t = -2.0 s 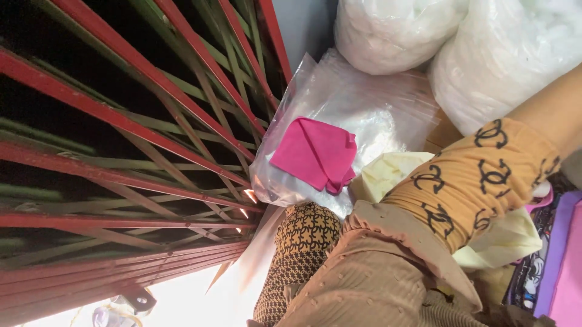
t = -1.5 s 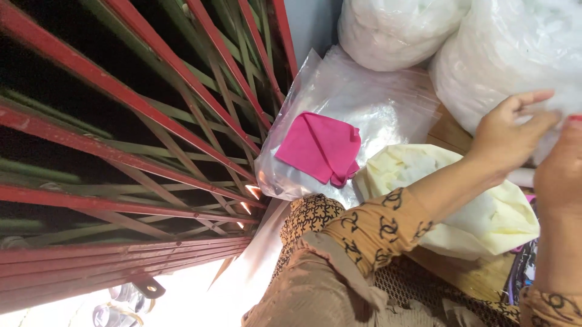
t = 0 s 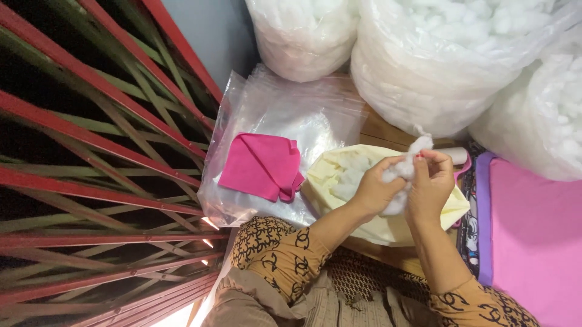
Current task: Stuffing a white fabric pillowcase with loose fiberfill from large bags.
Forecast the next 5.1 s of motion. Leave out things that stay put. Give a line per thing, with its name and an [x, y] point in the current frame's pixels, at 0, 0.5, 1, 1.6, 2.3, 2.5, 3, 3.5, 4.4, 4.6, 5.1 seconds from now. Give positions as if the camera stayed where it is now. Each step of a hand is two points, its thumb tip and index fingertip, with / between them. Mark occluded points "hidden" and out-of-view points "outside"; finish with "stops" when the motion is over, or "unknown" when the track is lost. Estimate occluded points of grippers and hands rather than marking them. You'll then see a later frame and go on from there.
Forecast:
handful of white fiberfill: [404, 170] [464, 168] [421, 165] [445, 169] [430, 172] [426, 172] [414, 174] [445, 164] hidden hidden hidden
left hand: [409, 184]/[408, 159] [372, 151]/[375, 140] [383, 168]/[384, 150] [375, 180]/[389, 159] [384, 187]/[389, 159] [371, 193]/[375, 170] [409, 190]/[408, 145] [365, 159]/[376, 149] [397, 197]/[394, 165] [384, 193]/[382, 164] [396, 211]/[396, 174]
right hand: [415, 157]/[423, 153] [478, 180]/[498, 157] [434, 174]/[438, 157] [434, 179]/[443, 170] [391, 198]/[390, 171] [389, 201]/[380, 175] [428, 195]/[421, 154] [451, 175]/[455, 154] [407, 188]/[413, 161] [399, 188]/[407, 167] [428, 200]/[420, 175]

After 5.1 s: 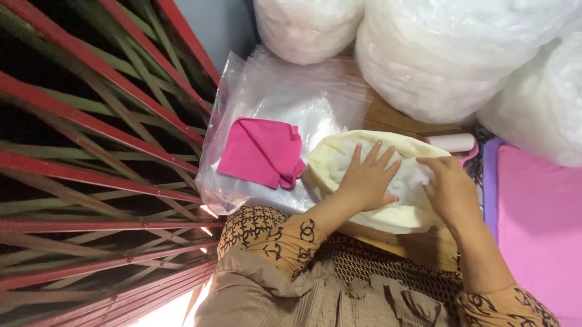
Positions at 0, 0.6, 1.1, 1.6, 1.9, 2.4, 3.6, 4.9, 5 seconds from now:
handful of white fiberfill: hidden [411, 164] [456, 151] hidden hidden hidden hidden hidden hidden
left hand: [396, 198]/[396, 161] [392, 168]/[407, 149] [383, 153]/[386, 148] [392, 182]/[386, 160] [391, 182]/[396, 163] [365, 171]/[370, 148] [392, 162]/[390, 132] outside outside
right hand: [429, 187]/[421, 161] [431, 177]/[427, 153] [484, 158]/[490, 149] [422, 186]/[411, 175] [406, 177]/[401, 160] [382, 173]/[394, 147] [400, 166]/[418, 133] unknown

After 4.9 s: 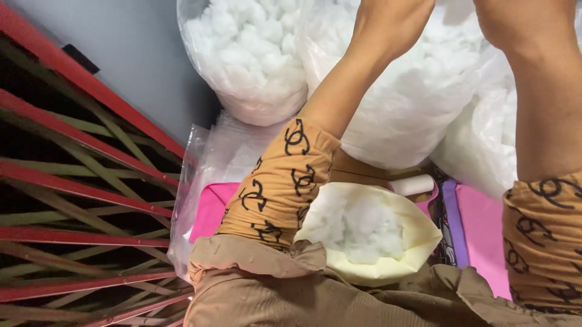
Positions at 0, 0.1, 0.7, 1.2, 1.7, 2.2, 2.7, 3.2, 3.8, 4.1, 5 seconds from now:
handful of white fiberfill: [452, 11] [448, 22] [348, 204] [370, 201] [390, 187] [397, 192] [366, 200] [363, 208] [417, 196] [387, 203] [393, 208]
left hand: [418, 27]/[415, 8] [420, 32]/[420, 4] [356, 198]/[355, 192] [342, 202]/[343, 194] [348, 205]/[345, 185] [339, 212]/[342, 177] [345, 206]/[344, 185] [351, 205]/[352, 197] [324, 207]/[338, 187] [366, 226]/[361, 185] [344, 213]/[346, 204]

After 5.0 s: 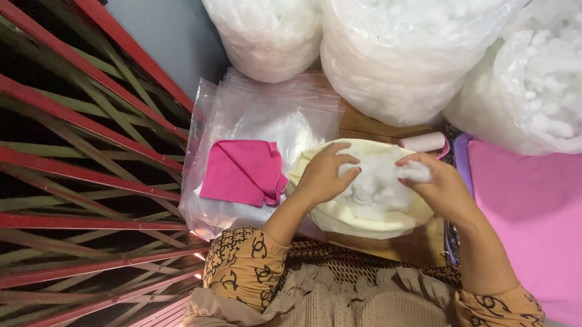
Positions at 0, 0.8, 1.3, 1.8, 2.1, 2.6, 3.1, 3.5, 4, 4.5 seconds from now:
handful of white fiberfill: [411, 171] [403, 174] [386, 174] [443, 166] [385, 171] [442, 168] [424, 172] [401, 176] [437, 167] [380, 164]
left hand: [357, 174]/[359, 165] [364, 171]/[373, 151] [391, 191]/[389, 158] [353, 162]/[352, 160] [363, 169]/[359, 163] [354, 162]/[351, 155] [355, 156]/[345, 151] [354, 185]/[368, 173] [341, 168]/[360, 139] [343, 163]/[352, 136]
right hand: [403, 187]/[398, 166] [404, 180]/[397, 159] [397, 163]/[386, 167] [429, 166]/[426, 147] [379, 178]/[383, 160] [421, 168]/[422, 157] [403, 178]/[404, 169] [400, 182]/[396, 156] [415, 171]/[409, 145] [410, 166]/[410, 157]

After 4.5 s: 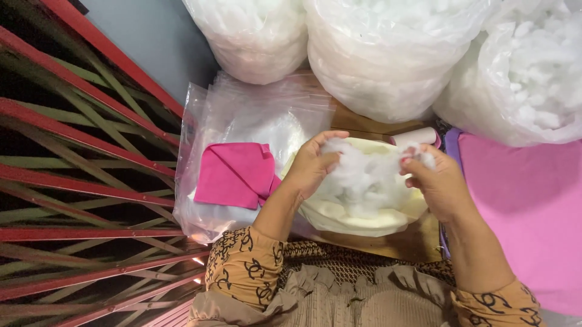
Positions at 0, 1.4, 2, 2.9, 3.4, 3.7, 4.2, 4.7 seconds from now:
handful of white fiberfill: [373, 162] [381, 170] hidden hidden hidden hidden hidden hidden
left hand: [336, 162]/[345, 135] [363, 176]/[364, 154] [346, 192]/[349, 168] [348, 204]/[348, 165] [416, 77]/[417, 12] outside outside outside
right hand: [402, 163]/[403, 154] [379, 177]/[382, 164] [359, 200]/[363, 169] [361, 197]/[367, 161] [422, 108]/[439, 46] outside outside outside

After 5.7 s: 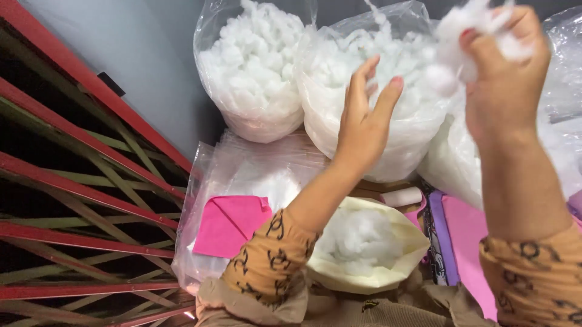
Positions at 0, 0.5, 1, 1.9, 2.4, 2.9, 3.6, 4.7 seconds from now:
handful of white fiberfill: [475, 38] [355, 228] [360, 232] [346, 211] [314, 202] [309, 200] [359, 210] [337, 210]
left hand: [393, 88]/[380, 62] [357, 214]/[361, 206] [362, 236]/[364, 215] [329, 205]/[326, 191] [312, 196]/[307, 184] [323, 204]/[318, 192] [335, 219]/[336, 199] [334, 211]/[329, 198]
right hand: [469, 43]/[486, 32] [356, 239]/[353, 224] [378, 224]/[374, 209] [375, 222]/[376, 205] [353, 230]/[350, 219] [359, 227]/[350, 215] [391, 220]/[393, 198] [359, 238]/[358, 209]

